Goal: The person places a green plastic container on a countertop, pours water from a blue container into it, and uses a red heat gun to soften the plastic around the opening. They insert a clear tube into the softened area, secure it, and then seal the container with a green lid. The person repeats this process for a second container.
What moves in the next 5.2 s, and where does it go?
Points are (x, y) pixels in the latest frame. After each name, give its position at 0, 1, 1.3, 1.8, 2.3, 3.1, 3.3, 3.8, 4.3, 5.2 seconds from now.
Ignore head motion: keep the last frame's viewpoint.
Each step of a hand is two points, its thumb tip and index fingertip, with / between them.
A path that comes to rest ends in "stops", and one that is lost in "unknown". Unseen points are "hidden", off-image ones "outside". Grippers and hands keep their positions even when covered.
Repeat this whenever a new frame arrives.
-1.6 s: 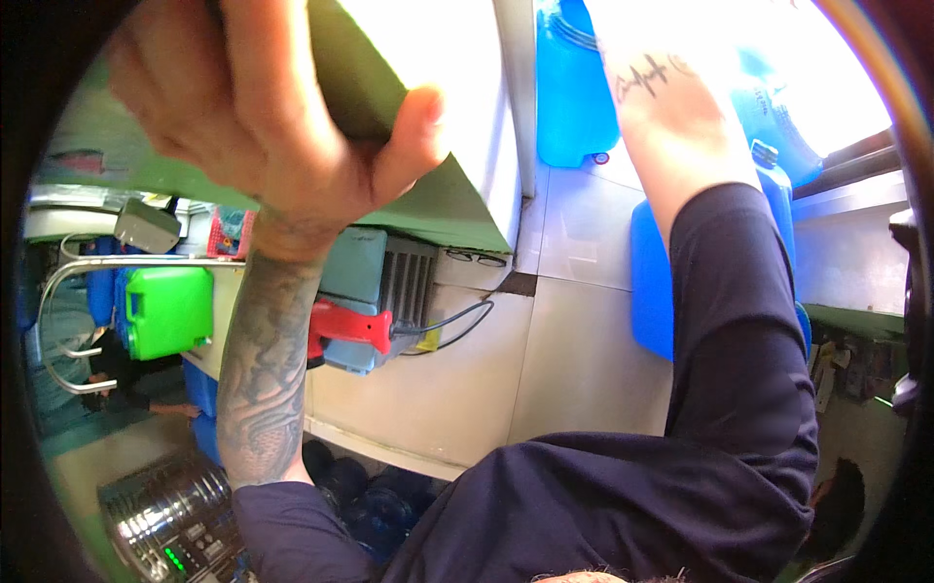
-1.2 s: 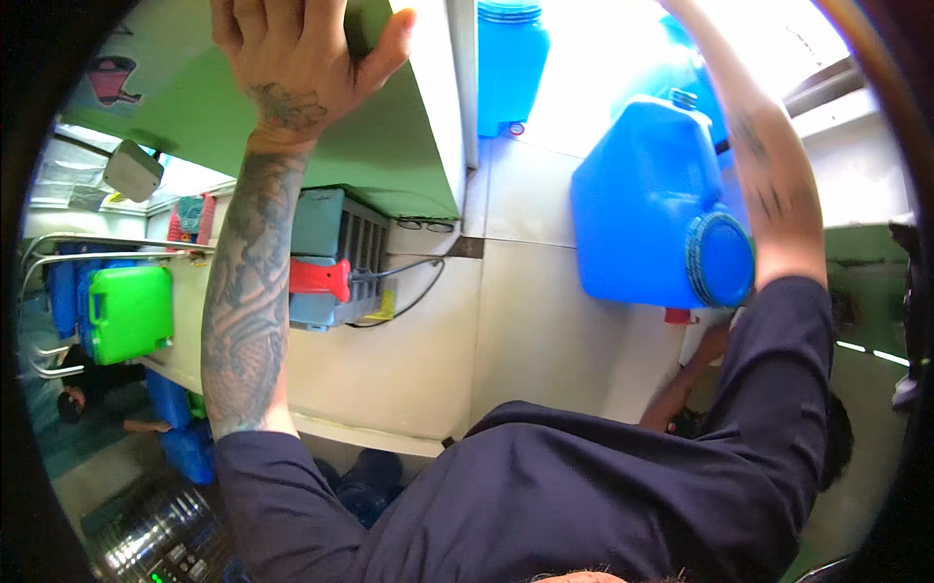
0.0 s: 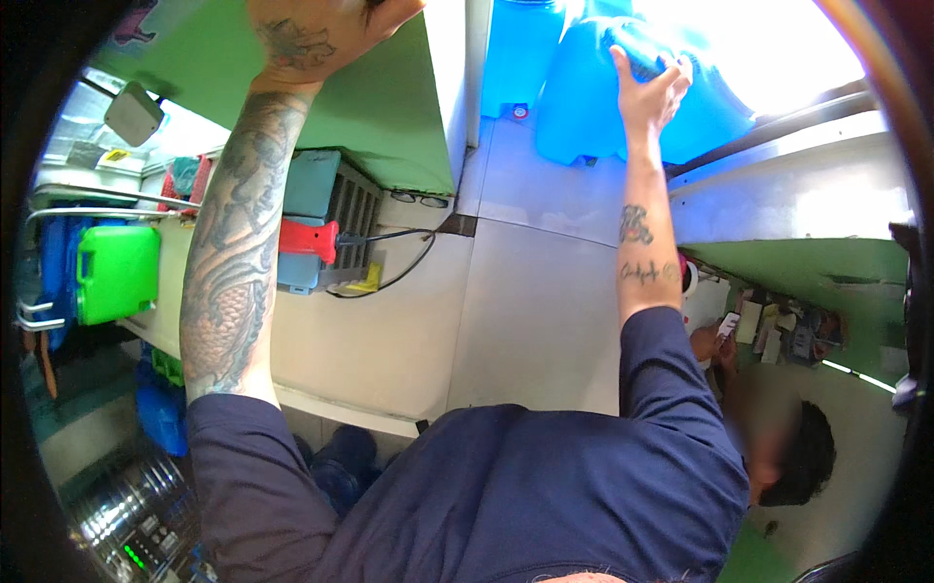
blue water jug with ribbed cap: (610, 96) (599, 126) stops
green water jug: (117, 273) (117, 273) (117, 273) (117, 273) (117, 273) (130, 279) (145, 287) (181, 295) stops
green screw lid: hidden hidden (81, 303) (81, 303) (81, 303) (104, 321) (104, 312) (123, 301) (112, 302) (306, 356)
right hand: (608, 54)/(670, 56) (429, 380)/(437, 347) (403, 372)/(427, 345) (412, 367)/(434, 342) (159, 297)/(163, 278) (112, 286)/(109, 281) (125, 299)/(118, 285) (141, 301)/(144, 277) (141, 289)/(146, 268) (317, 352)/(335, 341)

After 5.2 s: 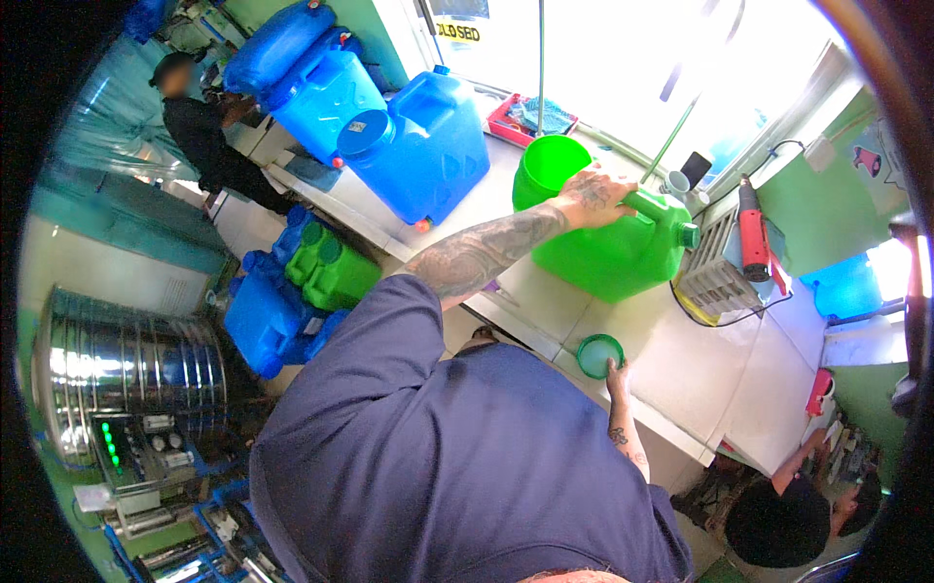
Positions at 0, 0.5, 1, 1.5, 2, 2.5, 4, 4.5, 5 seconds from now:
green water jug: (606, 226) (619, 240) (615, 254) (598, 254) (593, 187) (601, 183) (591, 176) stops
blue water jug with orange spigot: (419, 149) (419, 149) (419, 149) (419, 149) (419, 149) (419, 149) (460, 177) (464, 149) (457, 144)
blue screw lid: (363, 134) (363, 134) (363, 134) (363, 134) (363, 134) (363, 134) (398, 144) (414, 93) (405, 84)
left hand: (631, 218)/(629, 194) (530, 179)/(533, 171) (548, 215)/(556, 216) (543, 183)/(558, 175) (601, 168)/(588, 141) (608, 158)/(593, 135) (388, 169)/(396, 115) (430, 196)/(429, 130) (395, 64)/(426, 79)
right hand: (608, 357)/(623, 355) (668, 343)/(688, 336) (625, 297)/(680, 293) (669, 306)/(660, 311) (627, 238)/(646, 225) (649, 216)/(649, 216) (441, 144)/(446, 120) (450, 113)/(468, 102) (440, 104)/(467, 88)

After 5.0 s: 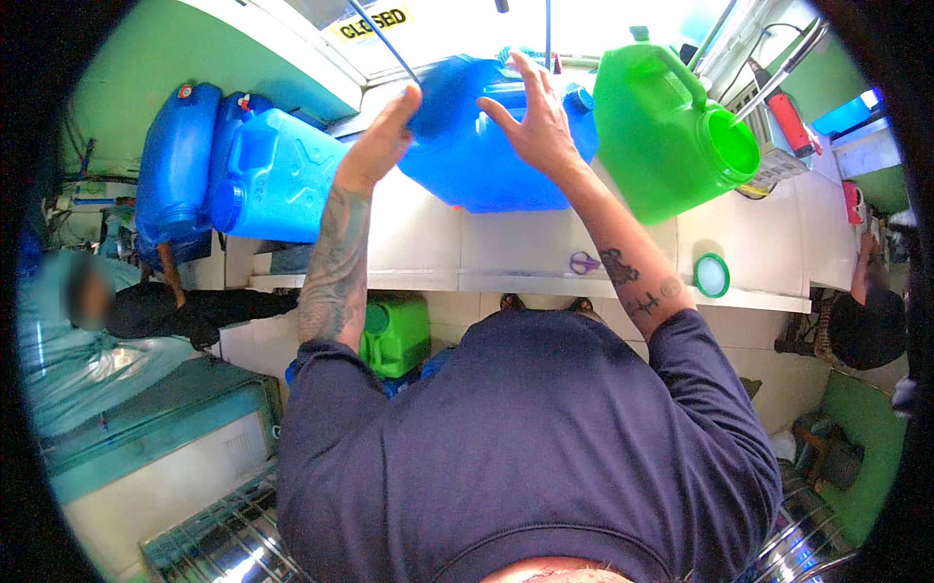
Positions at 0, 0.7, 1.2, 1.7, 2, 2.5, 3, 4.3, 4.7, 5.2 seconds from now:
blue water jug with orange spigot: (493, 143) (482, 160) (501, 165) (521, 161) (509, 180) (501, 141) (504, 126) (508, 132) stops
blue screw lid: (435, 99) (585, 267) stops
metal valve lever: hidden hidden hidden hidden hidden (554, 113) (553, 93) hidden hidden hidden
left hand: (409, 78)/(444, 83) (470, 138)/(457, 117) (407, 174)/(417, 169) (443, 163)/(458, 161) (402, 154)/(418, 157) (487, 107)/(470, 94) (485, 83)/(469, 72) (711, 153)/(682, 114) (677, 145)/(663, 115) (684, 143)/(669, 115)
right hand: (488, 107)/(508, 74) (602, 255)/(615, 239) (529, 214)/(567, 162) (536, 199)/(575, 153) (600, 168)/(622, 175) (551, 142)/(562, 136) (541, 111)/(547, 109) (700, 193)/(723, 160) (696, 156)/(691, 144) (657, 134)/(663, 118)

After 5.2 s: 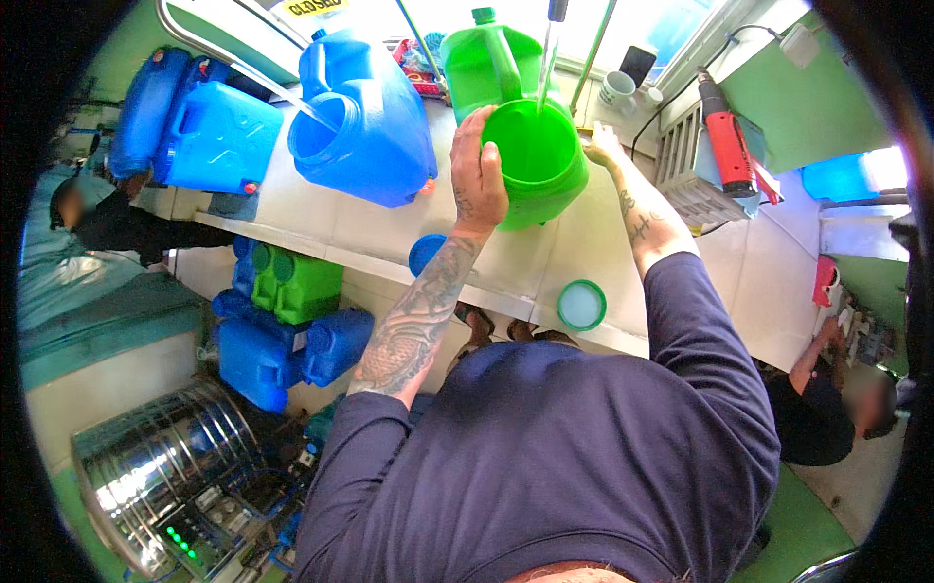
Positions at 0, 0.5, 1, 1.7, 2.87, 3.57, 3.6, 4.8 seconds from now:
green water jug: (515, 120) (514, 123) (513, 124) (514, 130) (512, 141) stops
small plastic drawer: hidden hidden hidden (697, 193) (708, 220) (702, 223) (702, 223) (714, 213)
left hand: (489, 148)/(488, 114) (498, 149)/(493, 113) (504, 148)/(494, 110) (481, 147)/(478, 112) (456, 143)/(448, 113) (539, 287)/(541, 268) (540, 289)/(542, 269) (556, 275)/(564, 258)
right hand: (575, 142)/(593, 127) (588, 157)/(606, 143) (602, 191)/(614, 173) (574, 141)/(581, 114) (694, 222)/(706, 205) (705, 212)/(710, 209) (708, 212)/(712, 209) (691, 220)/(695, 215)

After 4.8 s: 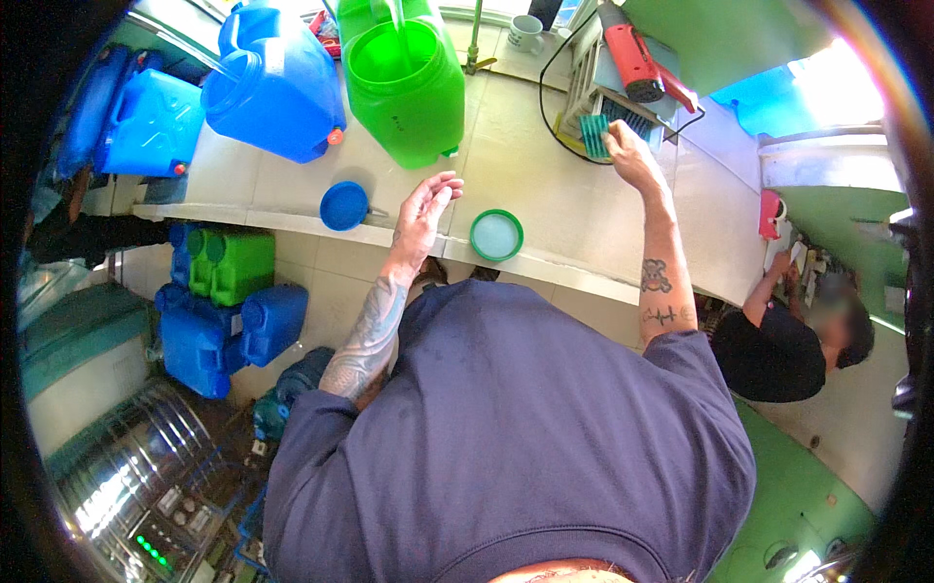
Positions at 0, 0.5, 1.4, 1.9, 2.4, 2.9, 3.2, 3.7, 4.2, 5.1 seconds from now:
teal plastic shrink seal: (594, 136) (466, 161) (439, 179) (409, 184) (336, 147) (337, 148) (339, 147) (343, 139) stops
small plastic drawer: (628, 128) (607, 119) (607, 119) (607, 119) (607, 119) (607, 119) (607, 119) (607, 119) (607, 119) hidden
small plastic drawer: (614, 106) (614, 106) (614, 106) (614, 106) (614, 106) (614, 106) (614, 106) (614, 106) (614, 106) (609, 133)
left hand: (447, 188)/(457, 174) (471, 163)/(469, 155) (443, 186)/(439, 176) (406, 187)/(404, 183) (337, 152)/(335, 149) (348, 144)/(346, 145) (350, 142)/(349, 146) (347, 148)/(346, 148) (383, 171)/(378, 169) (515, 223)/(511, 213)
right hand: (600, 134)/(606, 131) (486, 156)/(480, 161) (450, 183)/(458, 178) (433, 191)/(442, 196) (462, 212)/(468, 214) (500, 242)/(504, 244) (545, 199)/(554, 194) (617, 139)/(635, 124) (609, 157)/(629, 137) (614, 140)/(617, 124)

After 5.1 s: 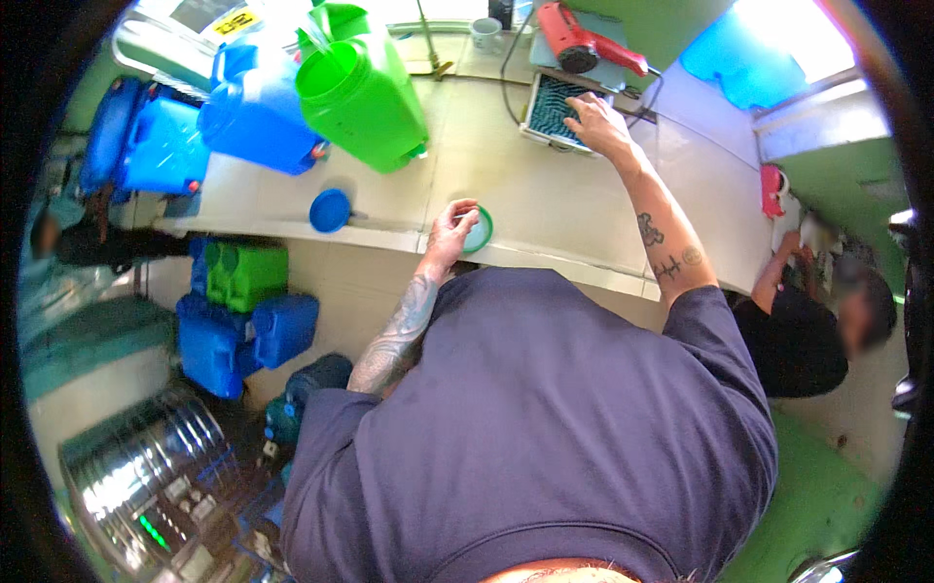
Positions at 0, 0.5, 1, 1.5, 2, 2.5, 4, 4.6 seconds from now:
teal plastic shrink seal: hidden (563, 121) (512, 166) (497, 170) (503, 177) (476, 179) (423, 168) (427, 163)
red heat gun: (568, 36) (568, 36) (568, 36) (568, 36) (568, 36) (568, 36) (508, 100) (489, 140)
small plastic drawer: (560, 112) (564, 112) (564, 112) (564, 112) (564, 112) (568, 108) (567, 88) (567, 88)
left hand: (474, 211)/(474, 203) (466, 217)/(464, 209) (496, 163)/(495, 157) (486, 168)/(484, 161) (488, 170)/(487, 165) (469, 181)/(463, 177) (431, 163)/(419, 164) (414, 158)/(418, 158)
right hand: (568, 119)/(571, 103) (553, 109)/(559, 110) (516, 156)/(518, 159) (508, 172)/(511, 160) (518, 179)/(521, 179) (562, 144)/(565, 139) (520, 135)/(525, 135) (490, 169)/(494, 174)

